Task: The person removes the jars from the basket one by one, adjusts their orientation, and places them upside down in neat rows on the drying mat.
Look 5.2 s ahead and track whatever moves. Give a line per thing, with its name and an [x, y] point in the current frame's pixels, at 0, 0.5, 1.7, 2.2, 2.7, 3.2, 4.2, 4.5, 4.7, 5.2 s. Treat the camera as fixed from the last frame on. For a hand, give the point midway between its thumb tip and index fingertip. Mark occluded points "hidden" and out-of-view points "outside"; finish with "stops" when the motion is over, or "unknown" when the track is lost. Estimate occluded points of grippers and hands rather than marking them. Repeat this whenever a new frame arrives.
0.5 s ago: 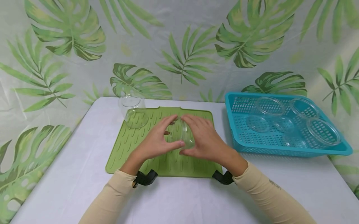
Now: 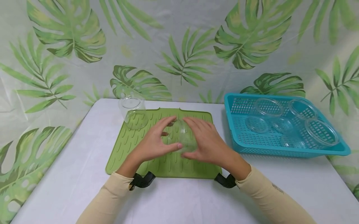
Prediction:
clear plastic jar: [183, 135] [183, 142] [187, 135] [186, 128] [185, 130] [194, 134] [218, 129] [220, 124] [217, 122] [207, 117]
left hand: [182, 130] [175, 135] [172, 125] [172, 120] [171, 124] [163, 137] [138, 155] [137, 153] [137, 154] [129, 157]
right hand: [185, 137] [192, 143] [203, 132] [206, 125] [206, 126] [213, 130] [236, 127] [232, 121] [229, 117] [215, 110]

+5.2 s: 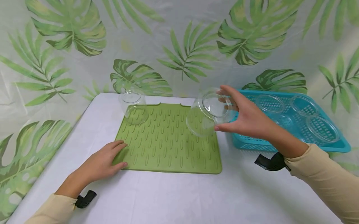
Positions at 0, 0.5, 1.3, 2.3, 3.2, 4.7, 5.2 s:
clear plastic jar: [209, 113] [201, 110] [191, 110] [176, 107] [168, 108] [165, 108] [164, 107]
right hand: [218, 106] [206, 104] [195, 102] [180, 98] [172, 99] stops

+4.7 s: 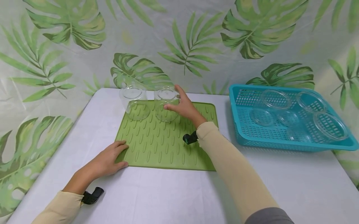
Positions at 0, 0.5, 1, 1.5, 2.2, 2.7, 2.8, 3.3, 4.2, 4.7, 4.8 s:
right hand: [172, 95] [172, 96] [175, 93] [202, 95] [265, 104] [301, 108] [309, 110] [320, 116] [329, 124] [331, 122] [332, 120]

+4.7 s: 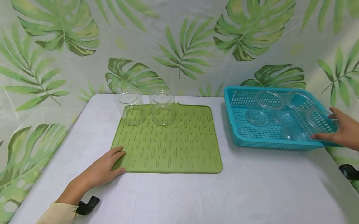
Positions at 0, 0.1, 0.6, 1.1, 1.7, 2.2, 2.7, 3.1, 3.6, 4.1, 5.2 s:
clear plastic jar: [308, 126] [309, 124] [315, 121] [319, 120] [322, 114] [301, 107] [268, 99] [241, 95] [208, 106] [196, 116] [189, 130]
right hand: [323, 121] [324, 119] [331, 114] [335, 110] [334, 100] [309, 93] [272, 90] [244, 88] [213, 100] [201, 115] [191, 130]

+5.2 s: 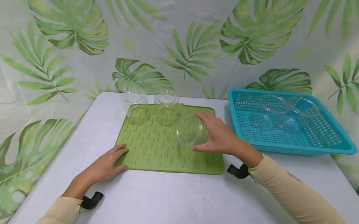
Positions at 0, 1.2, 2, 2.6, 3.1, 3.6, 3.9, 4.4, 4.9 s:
clear plastic jar: [192, 130] [195, 127] [191, 130] [188, 133] [189, 136] [189, 140] [190, 141] [192, 137] [194, 132]
right hand: [195, 130] [198, 127] [194, 133] [192, 135] [195, 139] [198, 143] [199, 143] [201, 136] [212, 125]

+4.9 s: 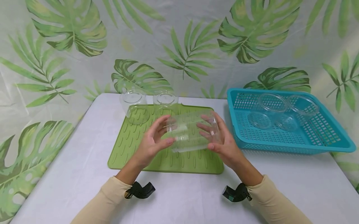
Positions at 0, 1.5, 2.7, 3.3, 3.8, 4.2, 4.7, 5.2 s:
clear plastic jar: [192, 132] [212, 125] [217, 107] [207, 105] [201, 108] [200, 108] stops
left hand: [175, 127] [153, 146] [131, 157] stops
right hand: [210, 124] [226, 121] [222, 100] [209, 99] [203, 99] stops

